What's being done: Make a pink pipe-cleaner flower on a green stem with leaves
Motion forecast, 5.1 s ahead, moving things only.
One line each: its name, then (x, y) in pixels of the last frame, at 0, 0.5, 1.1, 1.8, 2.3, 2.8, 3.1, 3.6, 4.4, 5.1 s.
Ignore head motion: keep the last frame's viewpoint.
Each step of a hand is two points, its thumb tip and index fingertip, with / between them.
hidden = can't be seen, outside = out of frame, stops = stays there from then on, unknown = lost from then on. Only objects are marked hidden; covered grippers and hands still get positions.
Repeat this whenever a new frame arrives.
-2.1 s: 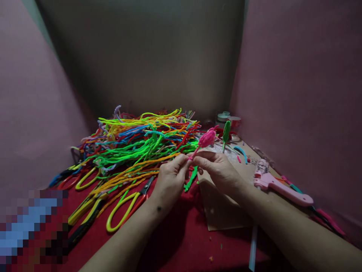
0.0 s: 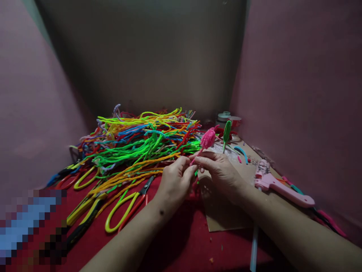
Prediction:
left hand: (198, 165)/(198, 171) (198, 162)/(199, 169) (197, 164)/(201, 171) (198, 163)/(198, 168) (201, 167)/(203, 170) (198, 163)/(200, 169) (197, 165)/(202, 159) (194, 167)/(194, 173) (201, 163)/(202, 170) (197, 164)/(196, 167)
right hand: (196, 160)/(191, 160) (197, 158)/(192, 158) (198, 158)/(193, 162) (198, 158)/(191, 158) (199, 162)/(196, 161) (197, 161)/(191, 160) (197, 162)/(190, 159) (190, 159)/(187, 162) (199, 157)/(200, 160) (200, 156)/(199, 165)

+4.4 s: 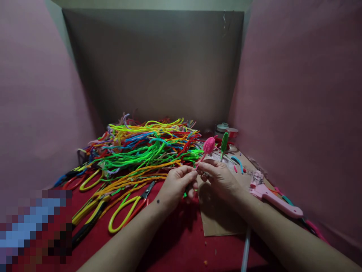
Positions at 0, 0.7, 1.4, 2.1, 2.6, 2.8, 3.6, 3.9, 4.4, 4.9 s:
pink pipe-cleaner flower on a stem: (206, 151) (204, 152) (208, 153) (210, 159) (206, 154) stops
left hand: (199, 171)/(201, 177) (196, 171)/(195, 174) (199, 171)/(200, 177) (195, 178)/(195, 178) (198, 171)/(198, 180) (198, 172)/(199, 178) (195, 176)/(197, 181) (198, 171)/(197, 178) (199, 172)/(199, 181) (196, 173)/(196, 180)

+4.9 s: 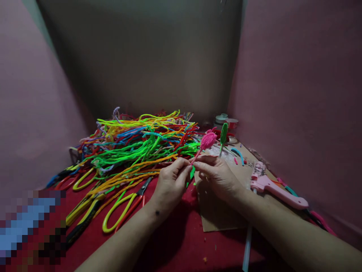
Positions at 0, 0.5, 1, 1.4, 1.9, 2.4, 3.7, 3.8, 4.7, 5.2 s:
left hand: (192, 167)/(192, 174) (196, 170)/(195, 175) (195, 165)/(193, 174) (196, 172)/(199, 178) (193, 174)/(197, 177) (196, 167)/(199, 173) (193, 166)/(192, 176) (192, 167)/(193, 176) stops

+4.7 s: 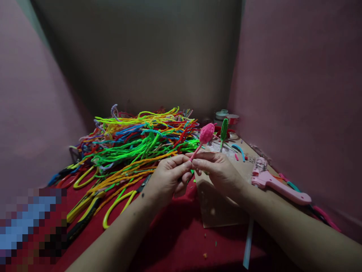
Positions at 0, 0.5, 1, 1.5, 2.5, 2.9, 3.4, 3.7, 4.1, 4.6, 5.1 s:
pink pipe-cleaner flower on a stem: (203, 141) (202, 141) (204, 143) (205, 139) (209, 142) (210, 145) (207, 140) (207, 141) (209, 144) (206, 140) (205, 139)
left hand: (193, 161)/(193, 170) (192, 162)/(194, 170) (192, 167)/(194, 169) (191, 163)/(192, 168) (195, 166)/(195, 167) (191, 166)/(197, 162) (193, 164)/(196, 169) (195, 164)/(200, 167) (189, 167)/(196, 162) (191, 165)/(196, 164) (194, 163)/(199, 163)
right hand: (193, 163)/(190, 165) (193, 162)/(191, 159) (193, 162)/(190, 162) (191, 168)/(198, 150) (195, 161)/(197, 159) (193, 162)/(193, 159) (194, 163)/(192, 159) (195, 161)/(193, 160) (194, 159)/(193, 159) (193, 161)/(189, 158) (194, 160)/(190, 157)

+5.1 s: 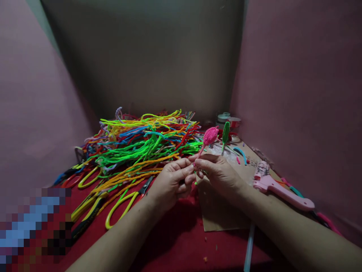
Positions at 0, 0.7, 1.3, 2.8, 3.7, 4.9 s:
pink pipe-cleaner flower on a stem: (206, 142) (201, 143) (203, 142) (190, 157) (182, 156) (186, 154)
left hand: (196, 165)/(200, 166) (193, 162)/(192, 169) (195, 163)/(196, 170) (195, 169)/(189, 173) (193, 169)/(190, 176) (194, 171)/(194, 166)
right hand: (196, 163)/(191, 160) (192, 164)/(187, 167) (195, 160)/(191, 165) (184, 184)/(188, 190) (187, 185)/(190, 196) (185, 185)/(180, 197)

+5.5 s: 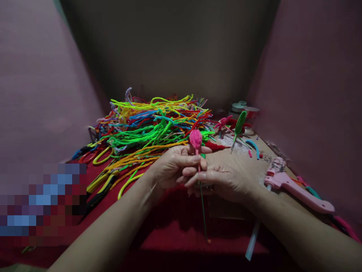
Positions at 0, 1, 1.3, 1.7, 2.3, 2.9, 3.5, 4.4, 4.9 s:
pink pipe-cleaner flower on a stem: (197, 148) (225, 130) (227, 131) (226, 126) (226, 127) (230, 123) (229, 126) (231, 125) (235, 124)
left hand: (204, 160)/(208, 156) (205, 153)/(199, 156) (209, 157)/(211, 162) (205, 156)/(210, 161) (207, 157)/(204, 162) (208, 157)/(211, 164) (211, 158)/(213, 158) (210, 158)/(210, 163) (206, 155)/(209, 164)
right hand: (194, 178)/(185, 186) (207, 150)/(199, 155) (211, 144)/(197, 151) (209, 146)/(199, 146) (209, 146)/(202, 149) (210, 147)/(201, 147) (209, 146)/(199, 153) (211, 148)/(204, 148) (211, 147)/(203, 145)

